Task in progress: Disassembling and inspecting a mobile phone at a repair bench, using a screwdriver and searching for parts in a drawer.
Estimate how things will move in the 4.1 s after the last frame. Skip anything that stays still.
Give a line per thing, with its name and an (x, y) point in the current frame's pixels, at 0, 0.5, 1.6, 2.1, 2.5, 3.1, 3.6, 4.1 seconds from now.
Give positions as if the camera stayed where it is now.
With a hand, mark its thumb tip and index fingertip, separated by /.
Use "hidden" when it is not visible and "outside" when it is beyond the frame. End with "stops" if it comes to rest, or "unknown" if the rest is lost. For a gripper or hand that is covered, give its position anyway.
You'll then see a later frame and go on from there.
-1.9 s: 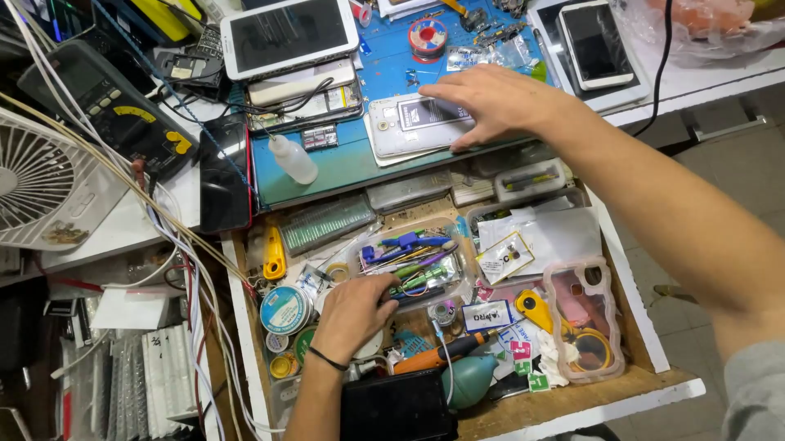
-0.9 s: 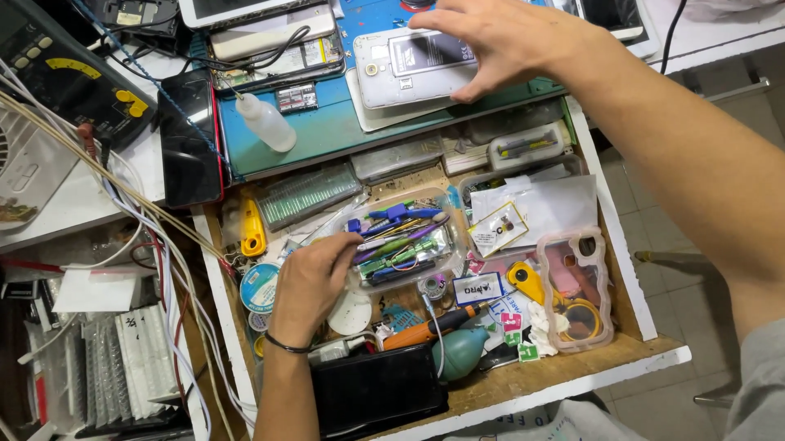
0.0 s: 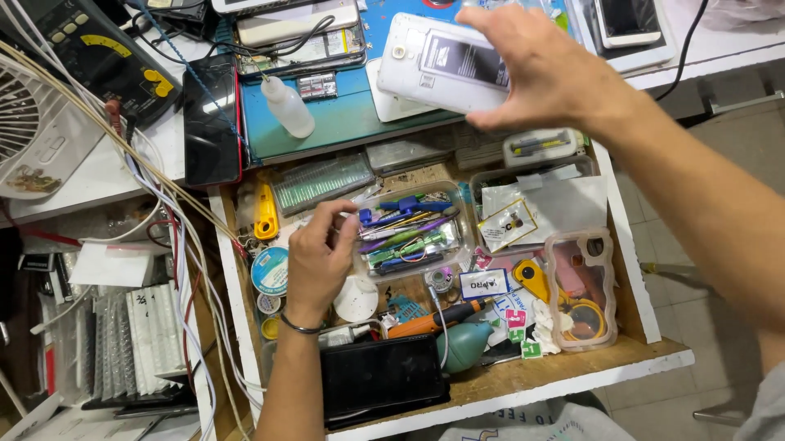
white Samsung phone with exposed battery: (451, 69) (391, 192) (552, 126) (545, 130) (536, 133) (546, 133) (543, 135) (550, 126)
dark precision screwdriver: hidden hidden hidden hidden hidden hidden (353, 203) (324, 202)
blue plastic pry tool: (417, 206) (417, 206) (417, 206) (417, 206) (421, 197) (439, 190) stops
metal tool with two blue blocks: (386, 212) hidden (399, 206) (408, 242) (412, 251) (409, 245) (403, 238) (403, 238)
left hand: (356, 219)/(356, 209) (396, 219)/(387, 191) (395, 230)/(397, 210) (398, 246)/(399, 241) (401, 224)/(393, 208) (400, 226)/(402, 213) (342, 197)/(341, 190) (328, 205)/(316, 187)
right hand: (479, 119)/(458, 24) (401, 248)/(417, 155) (570, 123)/(532, 94) (558, 127)/(529, 95) (544, 130)/(515, 104) (536, 139)/(529, 103) (525, 149)/(534, 116) (544, 144)/(528, 129)

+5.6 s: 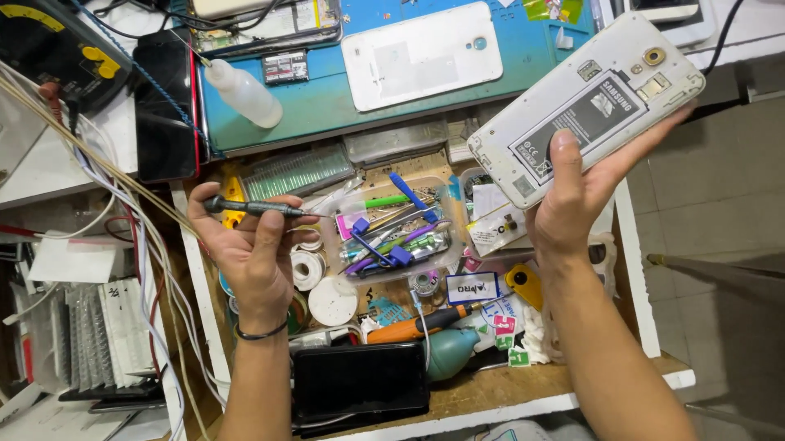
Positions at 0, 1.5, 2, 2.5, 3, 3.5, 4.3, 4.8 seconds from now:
white Samsung phone with exposed battery: (585, 110) (563, 139) (519, 159) (534, 143) stops
dark precision screwdriver: (264, 208) (235, 228) (255, 218) (276, 215) (333, 107) (337, 88) (339, 81) (347, 101)
left hand: (271, 211)/(224, 190) (254, 218)/(206, 242) (265, 213)/(222, 232) (287, 211)/(252, 229) (336, 112)/(315, 121) (345, 87)/(331, 87) (347, 83)/(328, 95) (352, 102)/(343, 74)
right hand: (565, 134)/(685, 104) (591, 159)/(555, 128) (542, 170)/(501, 156) (554, 162)/(521, 139) (549, 160)/(521, 135) stops

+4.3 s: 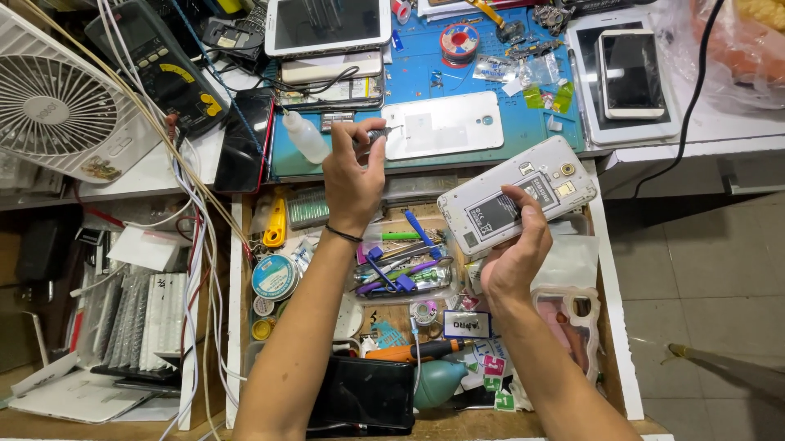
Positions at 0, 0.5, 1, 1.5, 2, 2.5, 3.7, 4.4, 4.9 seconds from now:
white Samsung phone with exposed battery: (516, 195) (518, 195) (522, 196) (521, 196) (522, 195) (522, 194) (459, 212) (464, 207) (449, 214)
dark precision screwdriver: (374, 135) (378, 150) hidden hidden hidden (387, 137) (391, 252) (340, 201) (382, 230)
left hand: (380, 137)/(365, 143) (382, 152)/(379, 131) (378, 154)/(404, 134) (367, 162)/(392, 131) (367, 152)/(395, 119) (363, 150)/(390, 106) (405, 263)/(389, 247) (327, 213)/(332, 194) (373, 233)/(347, 209)
right hand: (528, 210)/(507, 189) (531, 209)/(510, 187) (536, 207)/(516, 187) (535, 208)/(516, 187) (535, 208)/(516, 187) (537, 208)/(518, 186) (453, 224)/(449, 231) (480, 202)/(463, 225) (463, 212)/(450, 239)

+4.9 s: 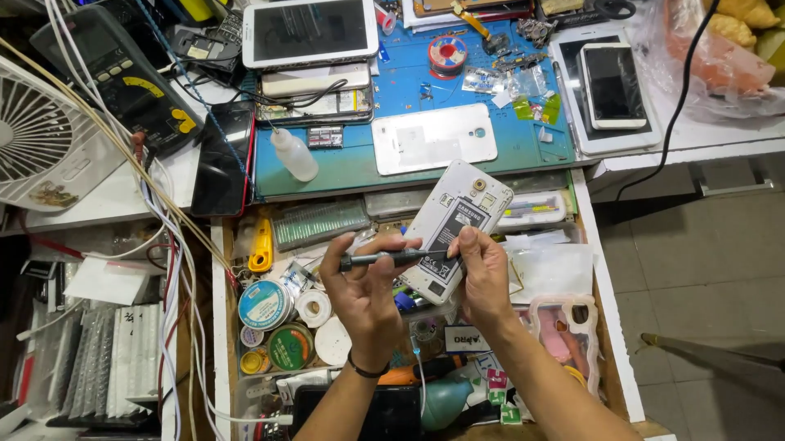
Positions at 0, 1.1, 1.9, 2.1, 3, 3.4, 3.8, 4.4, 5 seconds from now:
white Samsung phone with exposed battery: (453, 232) (452, 232) (498, 198) stops
dark precision screwdriver: (392, 256) (407, 254) (410, 258) (409, 257) (413, 261) (415, 257) (417, 258) (403, 254) (403, 253)
left hand: (384, 259)/(353, 235) (415, 259)/(392, 243) (410, 262)/(395, 251) (415, 264)/(400, 254) (417, 265)/(414, 258) (415, 264)/(411, 255) (416, 265)/(410, 257) (401, 259)/(385, 241) (404, 257)/(389, 238)
right hand: (468, 229)/(454, 257) (456, 226)/(447, 254) (484, 225)/(525, 174) (483, 227)/(523, 175) (479, 230)/(516, 179) (478, 231)/(516, 179) (480, 232)/(517, 180) stops

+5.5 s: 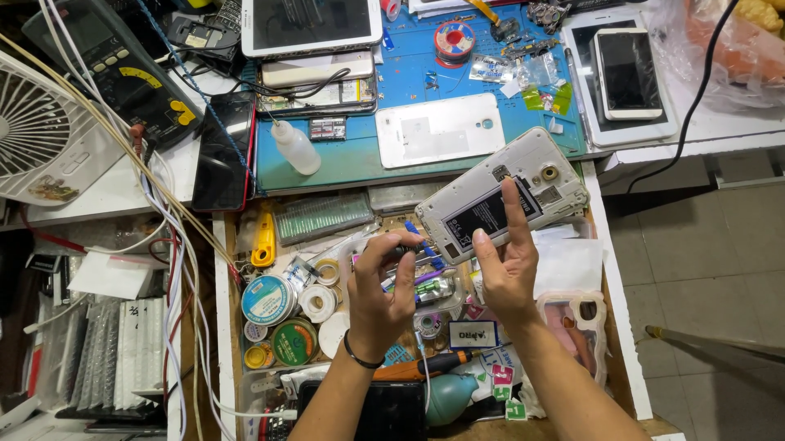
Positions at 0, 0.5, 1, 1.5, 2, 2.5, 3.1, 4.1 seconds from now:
white Samsung phone with exposed battery: (500, 196) (498, 198) (496, 197) (490, 205) (484, 212) (490, 212) (475, 216) (487, 209)
left hand: (410, 254)/(396, 234) (409, 253)/(396, 234) (414, 259)/(405, 240) (420, 258)/(406, 240) (426, 256)/(402, 229) (417, 255)/(414, 233) (421, 257)/(393, 234) (412, 251)/(405, 234)
right hand: (489, 233)/(521, 181) (487, 234)/(517, 183) (486, 230)/(518, 179) (477, 229)/(514, 178) (470, 236)/(508, 185) (507, 234)/(513, 183) (548, 248)/(497, 190) (562, 247)/(510, 183)

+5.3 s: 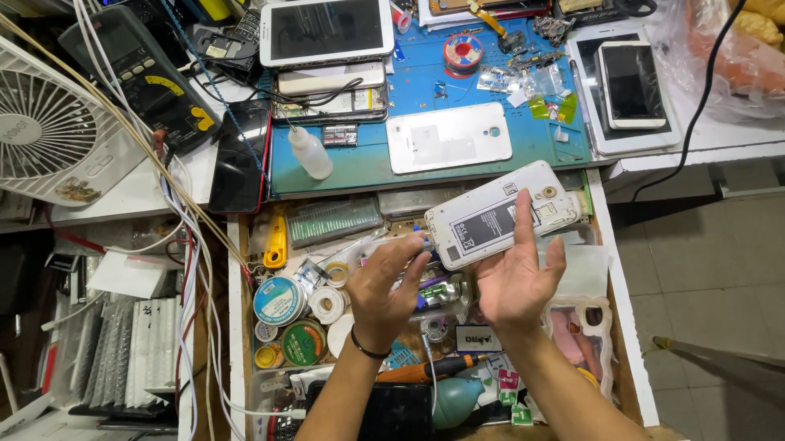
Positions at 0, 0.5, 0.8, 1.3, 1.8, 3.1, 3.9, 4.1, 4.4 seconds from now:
white Samsung phone with exposed battery: (502, 216) (502, 211) (471, 246) (419, 222) (407, 222) (411, 222) (559, 206) (525, 217) (490, 233)
dark precision screwdriver: (417, 245) (341, 248) (405, 254) (367, 249) (358, 251) (363, 251) (352, 232) (347, 213) (375, 141)
white-fronted wooden drawer: (709, 179) (709, 179) (709, 179) (709, 179) (760, 187) (713, 230) stops
left hand: (430, 255)/(426, 241) (363, 250)/(349, 220) (431, 261)/(431, 253) (403, 252)/(410, 231) (393, 253)/(400, 235) (398, 249)/(405, 231) (367, 236)/(369, 219) (362, 202)/(346, 196) (377, 136)/(365, 129)
right hand: (560, 246)/(522, 193) (507, 234)/(512, 190) (487, 252)/(470, 212) (739, 157)/(723, 130) (721, 160)/(723, 161) outside (555, 221)/(535, 182) (519, 226)/(515, 195) (486, 250)/(516, 205)

